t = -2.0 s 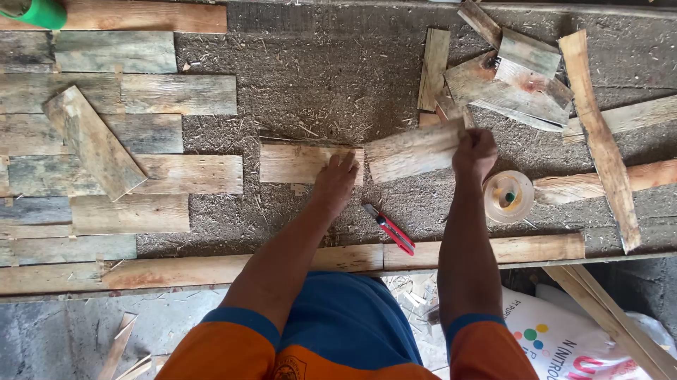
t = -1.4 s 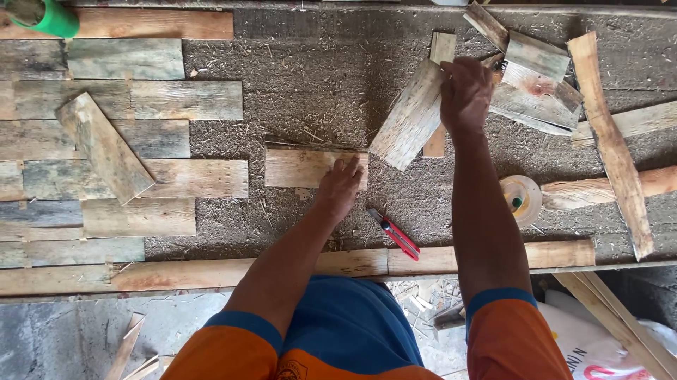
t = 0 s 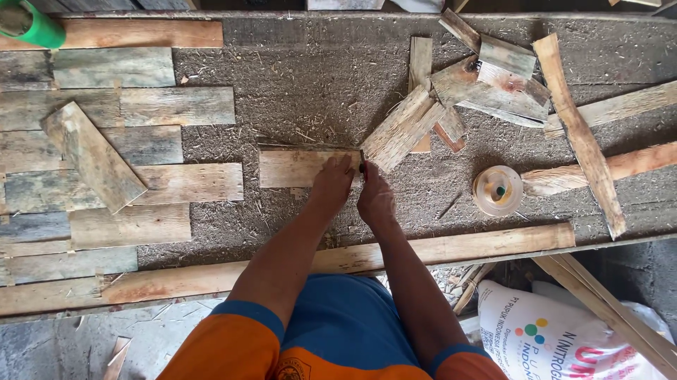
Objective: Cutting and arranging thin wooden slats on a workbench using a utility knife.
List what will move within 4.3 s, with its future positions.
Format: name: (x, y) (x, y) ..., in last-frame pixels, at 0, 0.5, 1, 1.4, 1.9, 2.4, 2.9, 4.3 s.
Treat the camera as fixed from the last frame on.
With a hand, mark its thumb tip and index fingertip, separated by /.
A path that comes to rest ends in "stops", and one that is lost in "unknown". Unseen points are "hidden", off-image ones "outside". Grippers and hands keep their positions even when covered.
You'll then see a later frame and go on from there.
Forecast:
red utility knife: (364, 169) (363, 181) (374, 198) (362, 165) (364, 165) (371, 167) (367, 166) (398, 157)
left hand: (342, 184)/(349, 171) (343, 183)/(353, 168) (342, 183)/(351, 171) (341, 185)/(350, 171) (341, 185)/(351, 169) (340, 185)/(351, 169) (338, 184)/(350, 168) (316, 173)/(325, 160)
right hand: (369, 185)/(367, 164) (372, 194)/(366, 178) (375, 213)/(375, 189) (369, 187)/(368, 155) (375, 183)/(371, 156) (389, 181)/(372, 158) (379, 187)/(368, 161) (343, 164)/(342, 134)

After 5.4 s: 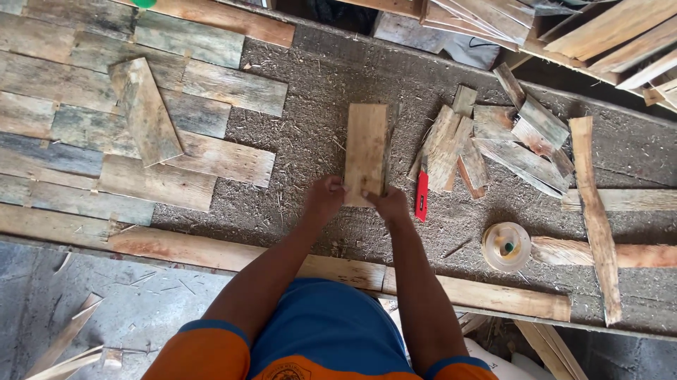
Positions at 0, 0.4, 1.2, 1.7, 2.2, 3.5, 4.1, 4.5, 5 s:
left hand: (346, 188)/(342, 183) (344, 192)/(340, 187) (335, 187)/(331, 174) (336, 188)/(331, 176) (336, 188)/(332, 175) (347, 168)/(346, 150) (352, 166)/(354, 166) (350, 174)/(351, 169) (355, 176)/(357, 161)
right hand: (362, 194)/(368, 194) (356, 201)/(383, 195) (352, 211)/(371, 184) (353, 212)/(371, 184) (352, 211)/(371, 184) (354, 210)/(372, 184) (355, 210)/(372, 184) (356, 211)/(372, 185) (369, 210)/(370, 187)

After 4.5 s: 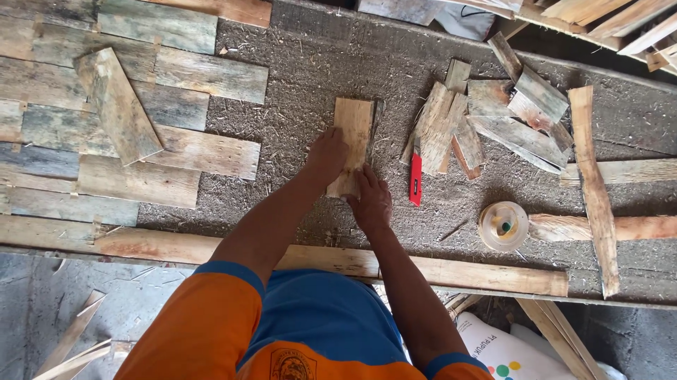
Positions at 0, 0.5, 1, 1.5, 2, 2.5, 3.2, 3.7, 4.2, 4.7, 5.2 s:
red utility knife: (416, 175) (416, 175) (412, 166) (373, 140) (370, 122) (371, 121) (369, 120) (370, 120) (367, 133) (365, 147) (367, 160)
left hand: (336, 158)/(336, 153) (341, 161)/(342, 145) (344, 154)/(338, 153) (342, 158)/(352, 137) (345, 157)/(353, 136) (342, 163)/(354, 136) (343, 163)/(355, 135) (343, 158)/(355, 133) (339, 168)/(356, 139) (341, 177)/(358, 140) (344, 165)/(357, 139)
right hand: (342, 198)/(358, 170) (356, 196)/(357, 172) (404, 176)/(422, 167) (371, 149)/(379, 138) (359, 136)/(372, 119) (363, 135)/(373, 120) (363, 135)/(373, 118) (371, 136)/(370, 120) (370, 151)/(369, 131) (370, 166)/(367, 147) (368, 181)/(367, 159)

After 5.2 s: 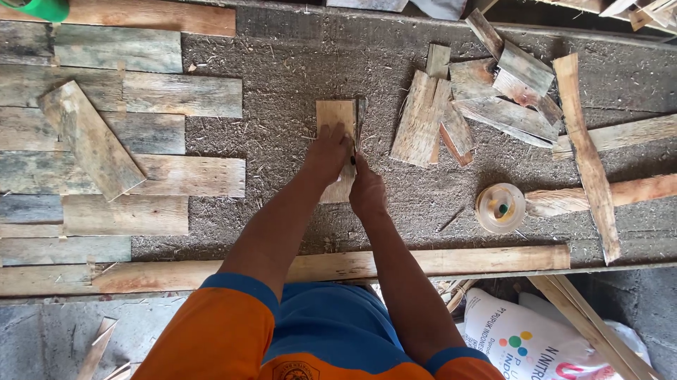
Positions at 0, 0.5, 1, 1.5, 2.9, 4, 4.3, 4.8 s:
red utility knife: (355, 158) (355, 163) (357, 176) (359, 193) (361, 214) (359, 130) (359, 121) (356, 120)
left hand: (334, 164)/(343, 136) (341, 179)/(344, 135) (348, 186)/(344, 136) (353, 184)/(346, 139) (348, 182)/(345, 135) (345, 174)/(349, 134) (349, 180)/(347, 135) (347, 182)/(345, 135)
right hand: (360, 178)/(356, 155) (359, 178)/(357, 158) (361, 190)/(360, 171) (364, 207)/(363, 186) (367, 234)/(364, 208) (360, 145)/(362, 125) (359, 133)/(360, 120) (355, 135)/(360, 119)

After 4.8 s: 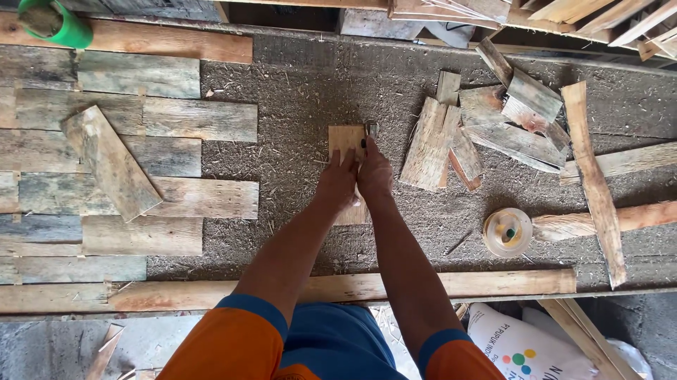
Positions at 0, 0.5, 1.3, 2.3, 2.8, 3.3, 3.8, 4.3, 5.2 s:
red utility knife: (366, 142) (365, 158) (368, 205) (370, 179) (368, 182) (369, 204) (369, 222) (369, 243) (368, 147)
right hand: (364, 157)/(370, 141) (370, 178)/(369, 152) (374, 224)/(370, 201) (376, 196)/(374, 172) (375, 197)/(371, 178) (375, 220)/(372, 199) (375, 236)/(370, 215) (377, 265)/(371, 237) (370, 161)/(370, 140)

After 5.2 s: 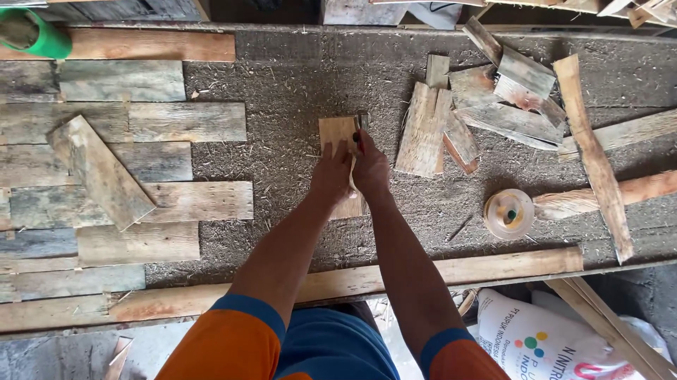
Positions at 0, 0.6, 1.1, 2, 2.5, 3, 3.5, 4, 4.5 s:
red utility knife: (359, 137) (358, 138) (366, 214) (370, 182) (370, 179) (399, 186) (397, 180) stops
right hand: (361, 151)/(360, 130) (364, 155)/(361, 134) (374, 237)/(368, 208) (364, 191)/(371, 192) (365, 190)/(371, 184) (391, 192)/(409, 183) (364, 187)/(375, 173) (365, 187)/(364, 180) (377, 199)/(376, 196)

